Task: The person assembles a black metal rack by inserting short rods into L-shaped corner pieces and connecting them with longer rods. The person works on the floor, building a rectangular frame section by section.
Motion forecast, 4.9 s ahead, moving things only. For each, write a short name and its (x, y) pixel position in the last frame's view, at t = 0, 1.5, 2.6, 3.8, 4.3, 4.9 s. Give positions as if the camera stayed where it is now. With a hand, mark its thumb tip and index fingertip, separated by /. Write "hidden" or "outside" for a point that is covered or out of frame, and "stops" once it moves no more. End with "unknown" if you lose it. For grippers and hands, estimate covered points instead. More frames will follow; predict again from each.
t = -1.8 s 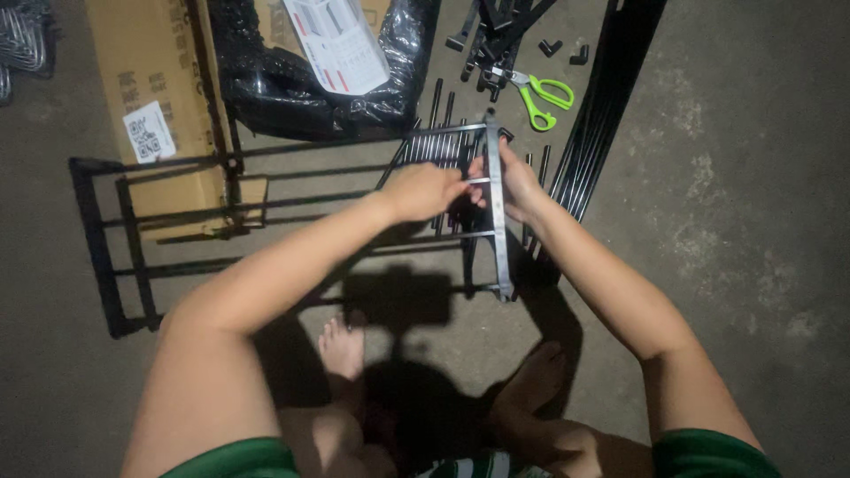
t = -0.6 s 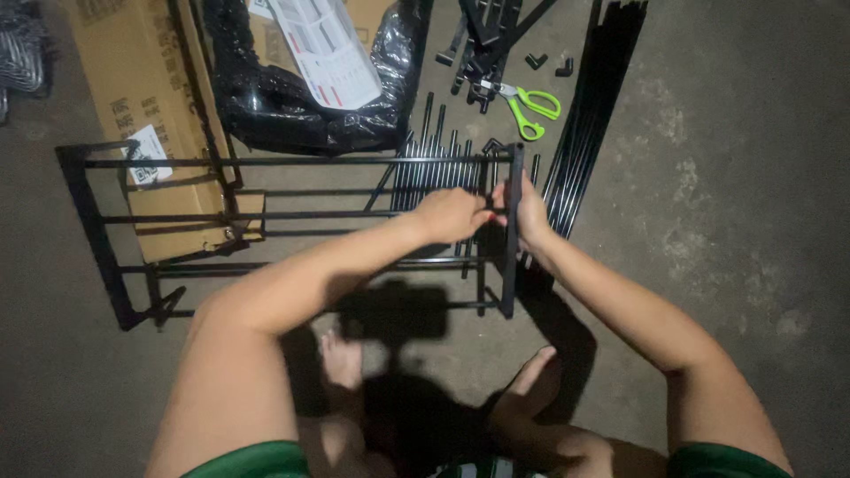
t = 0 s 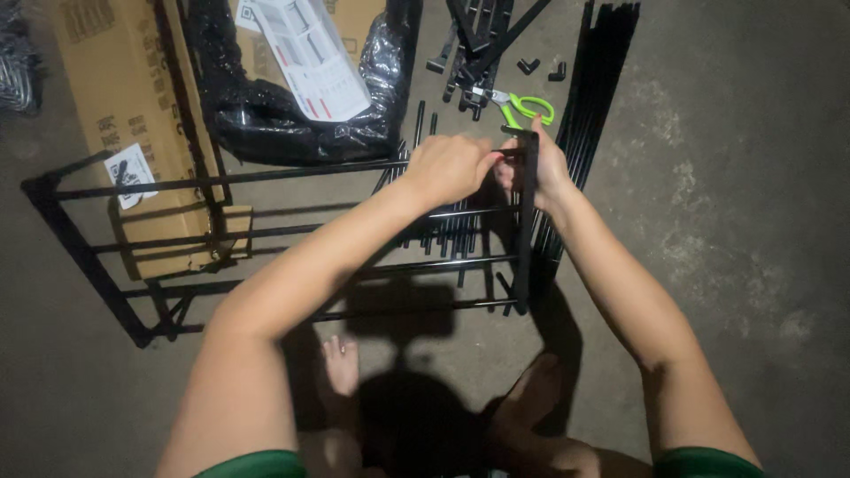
black rack shelf with long rods: (303, 239) (311, 235) (296, 231) (354, 148) (415, 132) (419, 115)
left hand: (497, 158)/(482, 158) (506, 181)/(492, 177) (492, 220)/(473, 217) (73, 90)/(98, 101) (148, 76)/(172, 102) (143, 36)/(166, 58)
right hand: (543, 118)/(513, 153) (557, 127)/(521, 130) (529, 174)/(502, 193) (607, 90)/(583, 109) (657, 70)/(633, 93) (666, 66)/(638, 86)

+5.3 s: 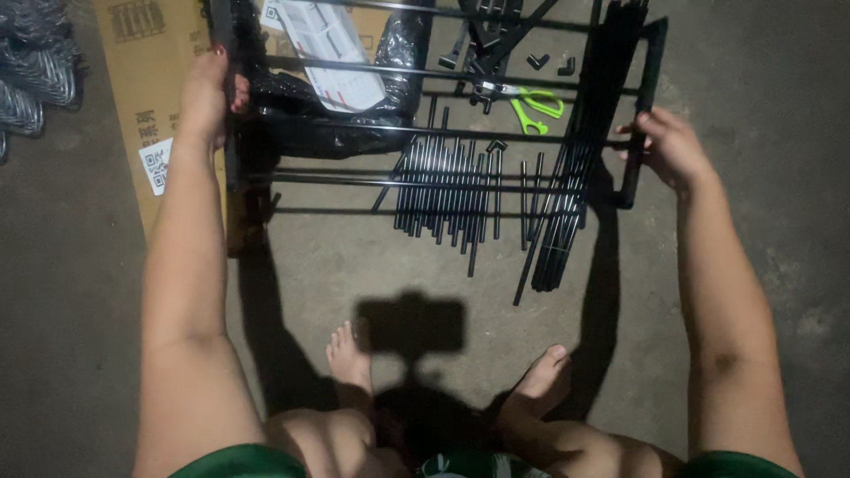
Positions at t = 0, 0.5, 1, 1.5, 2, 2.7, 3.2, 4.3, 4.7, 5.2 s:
black rack shelf with long rods: (441, 104) (519, 116) (653, 112) (715, 146) (738, 153) (733, 138) stops
black plastic side bracket: (473, 21) (473, 21) (473, 21) (473, 21) (473, 21) (473, 21) (473, 21) (485, 136) (468, 116) (377, 142)
left hand: (218, 50)/(233, 64) (294, 51)/(300, 15) outside (486, 189)/(475, 181) (434, 186)/(429, 166) (428, 194)/(428, 174) (463, 168)/(466, 163) (451, 139)/(466, 106) (449, 134)/(446, 128) (384, 163)/(388, 137)
right hand: (644, 115)/(631, 113) (732, 145)/(739, 130) (717, 254)/(741, 243) (678, 277)/(695, 289) (689, 275)/(710, 296) (535, 187)/(552, 185) (496, 117)/(502, 105) (527, 150)/(519, 151) (543, 128)/(542, 136) (465, 192)/(475, 189)

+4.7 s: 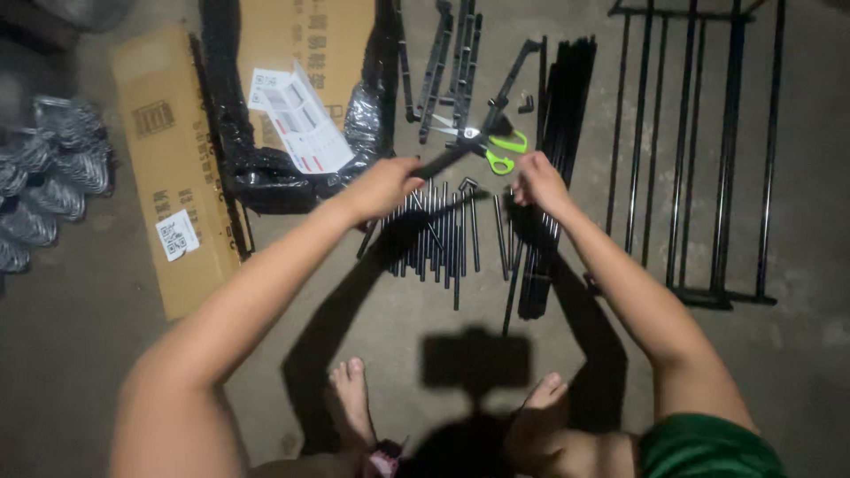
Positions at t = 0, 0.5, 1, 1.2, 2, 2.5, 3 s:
black plastic side bracket: (438, 162) (354, 196) (327, 219) (326, 224) (345, 237) (327, 253) (319, 265)
short black metal rod: (417, 189) (417, 189) (432, 196) (462, 170) (445, 178) (432, 197) (419, 208)
left hand: (421, 182)/(419, 175) (362, 215)/(364, 190) (336, 194)/(351, 183) (336, 190)/(357, 191) (358, 192)/(371, 175) (352, 173)/(363, 204) (362, 187)/(361, 217)
right hand: (519, 161)/(521, 167) (453, 228)/(463, 224) (456, 217)/(460, 209) (508, 210)/(497, 184) (509, 220)/(487, 188) (507, 237)/(474, 205) (475, 248)/(461, 221)

